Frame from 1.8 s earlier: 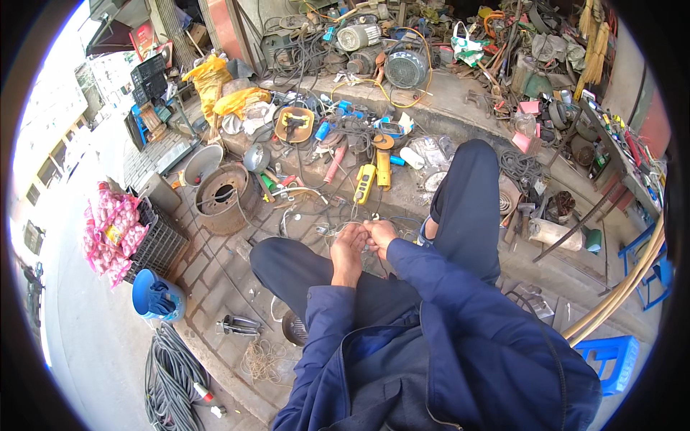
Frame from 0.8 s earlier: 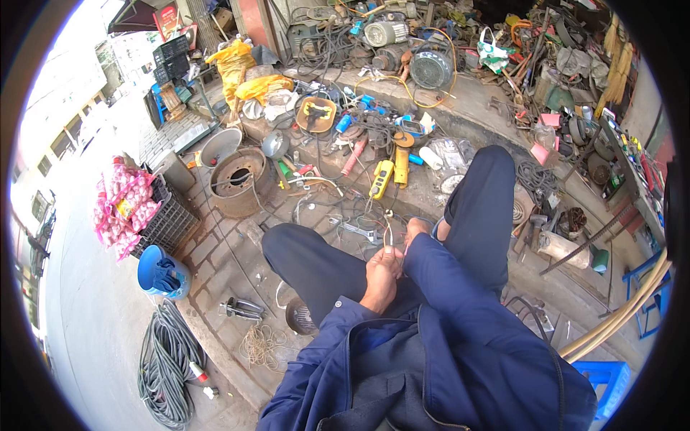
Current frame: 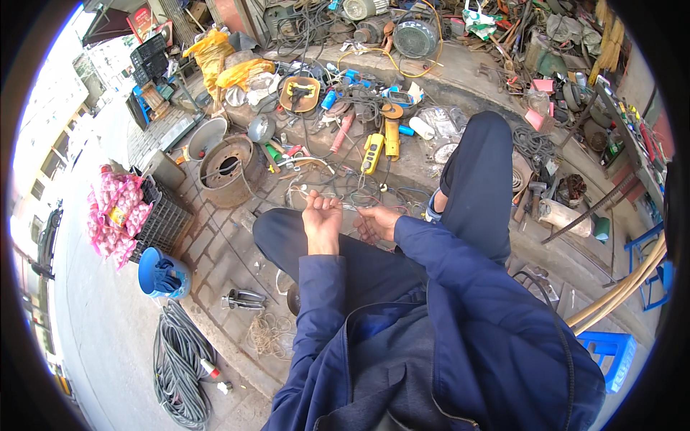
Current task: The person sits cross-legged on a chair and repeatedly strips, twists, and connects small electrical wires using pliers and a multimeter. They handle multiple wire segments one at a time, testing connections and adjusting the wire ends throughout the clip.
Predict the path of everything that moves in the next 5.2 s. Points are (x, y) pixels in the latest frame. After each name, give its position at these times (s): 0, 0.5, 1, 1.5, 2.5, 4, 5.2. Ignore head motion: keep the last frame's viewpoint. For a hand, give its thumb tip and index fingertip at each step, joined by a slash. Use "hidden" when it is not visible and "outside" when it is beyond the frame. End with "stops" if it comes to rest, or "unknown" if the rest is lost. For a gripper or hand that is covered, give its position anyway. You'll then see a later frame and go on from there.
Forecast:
thin pink and white electrical wire: (349, 209) (357, 197) (366, 211) (417, 217) (365, 187) (369, 205) (375, 194)
left hand: (308, 194)/(313, 192) (345, 199)/(358, 195) (339, 199)/(349, 195) (403, 223)/(415, 230) (328, 192)/(346, 181) (347, 188)/(354, 188) (359, 189)/(361, 188)
right hand: (358, 206)/(355, 225) (368, 196)/(366, 207) (371, 206)/(372, 215) (415, 188)/(412, 191) (379, 188)/(378, 196) (375, 205)/(376, 210) (376, 195)/(373, 209)

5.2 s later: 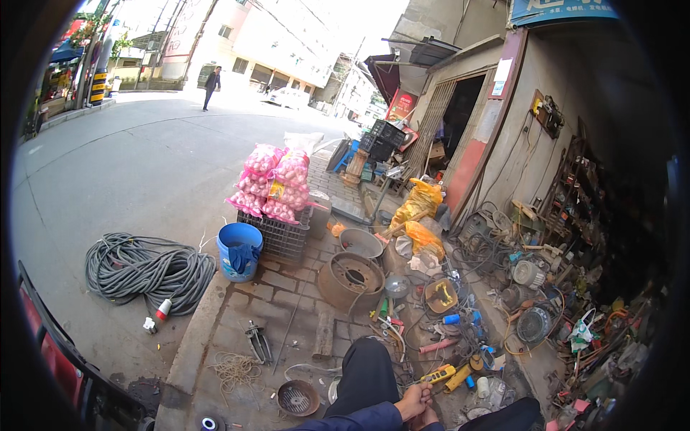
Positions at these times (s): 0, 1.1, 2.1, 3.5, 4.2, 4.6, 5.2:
thin pink and white electrical wire: (428, 397) (431, 401) (432, 402) (414, 400) (409, 393) (414, 392) (426, 405)
left hand: (427, 386)/(430, 387) (431, 398)/(429, 402) (429, 393)/(432, 400) (403, 369)/(407, 374) (398, 365)/(404, 371) (409, 372)/(413, 377) (431, 401)/(431, 407)
right hand: (424, 398)/(412, 403) (425, 408)/(424, 411) (443, 401)/(437, 404) (433, 411)/(437, 408) (404, 403)/(400, 401) (420, 399)/(413, 403) (433, 409)/(427, 411)

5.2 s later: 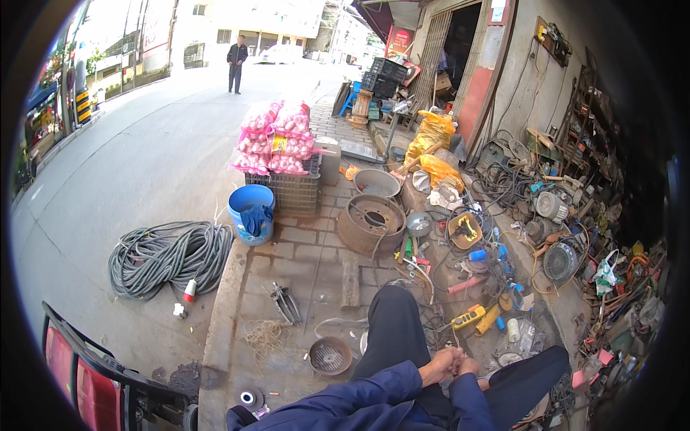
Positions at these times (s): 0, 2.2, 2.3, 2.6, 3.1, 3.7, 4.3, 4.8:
thin pink and white electrical wire: (457, 353) (464, 342) (464, 342) (467, 340) (451, 348) (449, 360) (462, 335) (471, 334)
left hand: (462, 350)/(462, 356) (453, 338)/(458, 341) (454, 339)/(458, 341) (451, 334)/(456, 335) (444, 325)/(447, 329) (421, 286)/(423, 289) (458, 319)/(460, 322) (463, 326)/(466, 329)
right hand: (465, 355)/(459, 358) (484, 335)/(473, 336) (485, 334)/(474, 335) (487, 331)/(479, 330) (469, 341)/(463, 343) (506, 373)/(495, 378) (494, 330)/(489, 326) (501, 331)/(490, 330)

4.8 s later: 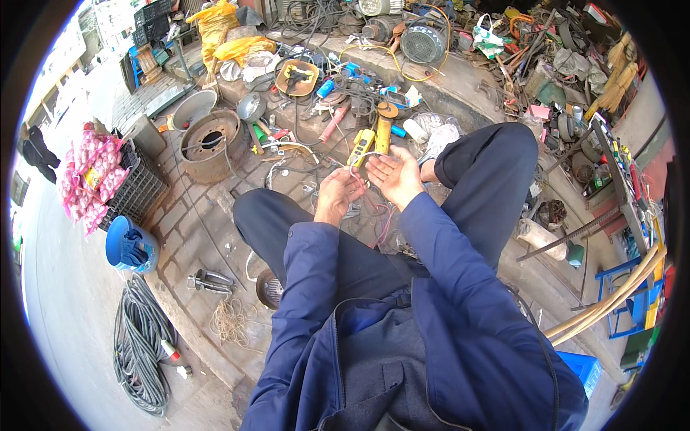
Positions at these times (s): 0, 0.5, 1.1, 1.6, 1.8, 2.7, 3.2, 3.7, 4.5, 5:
thin pink and white electrical wire: (361, 172) (364, 170) (343, 186) (354, 221) (357, 219) (334, 199) (341, 181) (361, 174) (347, 184) (356, 175)
left hand: (348, 170)/(354, 171) (347, 172)/(350, 174) (327, 186)/(329, 184) (292, 182)/(292, 180) (286, 181)/(287, 179) (300, 169)/(299, 172) (299, 167)/(307, 164) (353, 155)/(363, 159) (319, 171)/(328, 170) (325, 168)/(334, 169)
right hand: (392, 148)/(379, 155) (376, 165)/(372, 164) (351, 171)/(349, 176) (413, 220)/(411, 229) (443, 221)/(440, 231) (337, 211)/(329, 196) (350, 190)/(349, 198) (364, 177)/(358, 187) (370, 171)/(362, 178) (362, 170)/(358, 176)

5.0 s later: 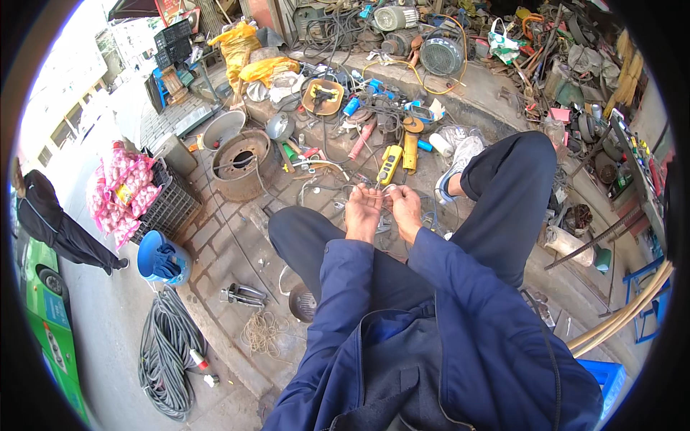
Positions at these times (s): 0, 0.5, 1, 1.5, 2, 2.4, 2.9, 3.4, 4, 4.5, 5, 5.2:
thin pink and white electrical wire: (385, 192) (371, 186) (375, 202) (393, 244) (393, 223) (389, 210) (382, 217) (389, 208) (390, 195) (395, 188) (382, 186) (374, 198)
left hand: (355, 186)/(364, 186) (364, 192)/(370, 190) (358, 194)/(364, 195) (330, 188)/(335, 191) (341, 185)/(346, 183) (348, 186)/(346, 188) (348, 179)/(356, 177) (371, 181)/(374, 180) (378, 186)/(383, 187) (383, 191)/(389, 189) (361, 187)/(363, 186) (359, 191)/(363, 192)
right hand: (391, 187)/(387, 193) (388, 174)/(384, 179) (381, 195)/(378, 200) (442, 245)/(439, 253) (438, 191)/(431, 194) (408, 201)/(394, 190) (385, 220)/(381, 218) (409, 203)/(396, 198) (392, 207)/(393, 187) (407, 171)/(399, 172) (402, 165)/(392, 168) (384, 182)/(376, 189)

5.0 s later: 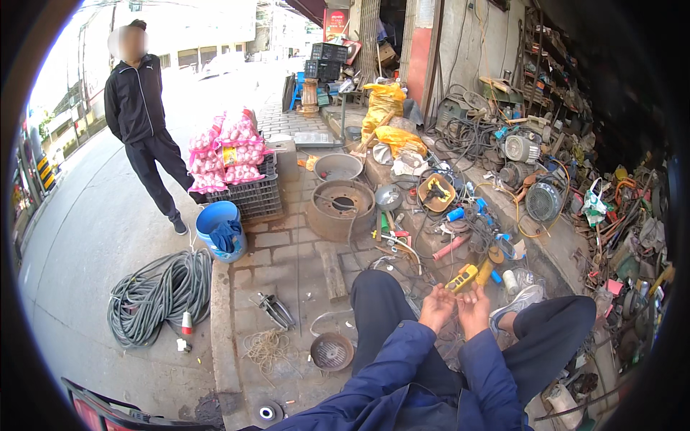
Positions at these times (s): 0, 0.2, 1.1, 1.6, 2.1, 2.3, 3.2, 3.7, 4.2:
thin pink and white electrical wire: (456, 294) (445, 300) (460, 358) (452, 328) (453, 322) (453, 316) (460, 309) (455, 319) (442, 334)
left hand: (438, 287)/(441, 287) (435, 289)/(438, 291) (413, 285)/(413, 288) (414, 275)/(417, 275) (431, 273)/(431, 274) (431, 275)/(431, 276) (456, 289)/(464, 294) (458, 299)/(461, 303) (436, 288)/(436, 285)
right hand: (481, 285)/(473, 284) (461, 291)/(452, 294) (525, 372)/(510, 383) (498, 343)/(487, 347) (475, 332)/(487, 323) (470, 326)/(473, 320) (456, 316)/(453, 320) (450, 327)/(453, 330) (449, 350)/(453, 356)

